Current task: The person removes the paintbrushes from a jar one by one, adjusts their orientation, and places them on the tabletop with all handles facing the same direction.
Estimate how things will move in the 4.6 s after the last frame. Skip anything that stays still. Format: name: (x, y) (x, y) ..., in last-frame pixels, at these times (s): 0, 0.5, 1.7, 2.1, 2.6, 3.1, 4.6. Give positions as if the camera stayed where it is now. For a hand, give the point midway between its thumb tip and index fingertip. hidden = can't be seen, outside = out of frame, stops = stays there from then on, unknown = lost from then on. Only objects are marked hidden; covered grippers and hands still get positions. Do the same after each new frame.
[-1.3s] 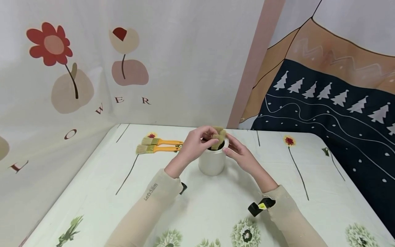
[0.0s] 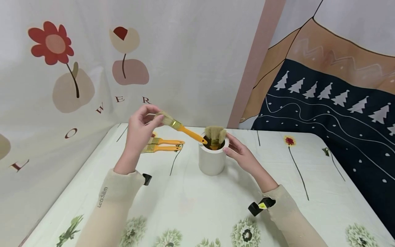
narrow orange-handled paintbrush: (181, 128) (165, 138) (156, 155) (156, 157) stops
left hand: (157, 115) (132, 126) (127, 150) (126, 154) (125, 147) (132, 136) (184, 125)

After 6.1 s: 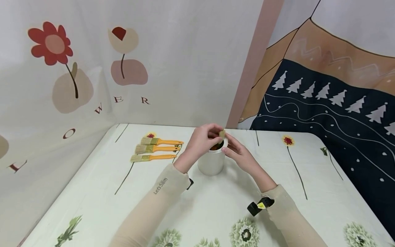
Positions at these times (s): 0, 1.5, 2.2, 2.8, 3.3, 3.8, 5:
narrow orange-handled paintbrush: (215, 139) (208, 131) (182, 129) (159, 148) (152, 160) (152, 165) (152, 168)
left hand: (218, 134) (189, 115) (152, 116) (128, 138) (125, 154) (124, 162) (121, 155)

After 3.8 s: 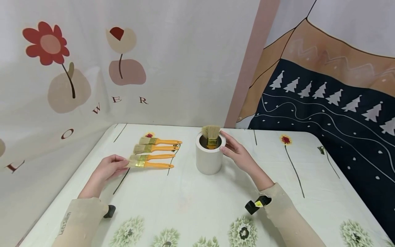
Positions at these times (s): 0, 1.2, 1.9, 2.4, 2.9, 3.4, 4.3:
left hand: (122, 162) (119, 155) (143, 140) (178, 128) (204, 128) (210, 130) (205, 137)

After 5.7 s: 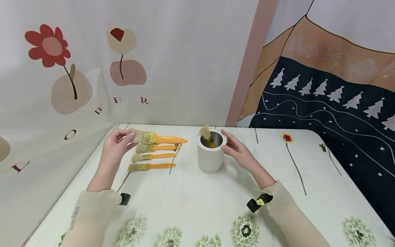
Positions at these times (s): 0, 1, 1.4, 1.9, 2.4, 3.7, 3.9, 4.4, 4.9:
wide orange-handled paintbrush: (157, 139) (147, 170) (145, 174) (139, 175) stops
small orange-handled paintbrush: (210, 140) (210, 140) (210, 140) (210, 140) (210, 140) (210, 140) (210, 140) (206, 139) (202, 128)
left hand: (127, 134) (117, 168) (114, 171) (113, 165) (126, 153) (191, 125) (198, 127) (198, 131) (183, 117)

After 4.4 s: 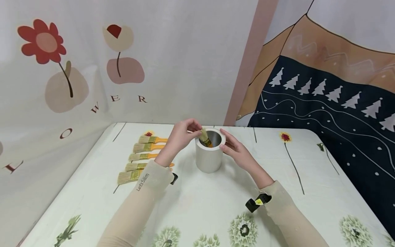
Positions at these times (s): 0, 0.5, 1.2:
small orange-handled paintbrush: (207, 141) (203, 129) (169, 115)
left hand: (197, 131) (181, 116) (140, 109)

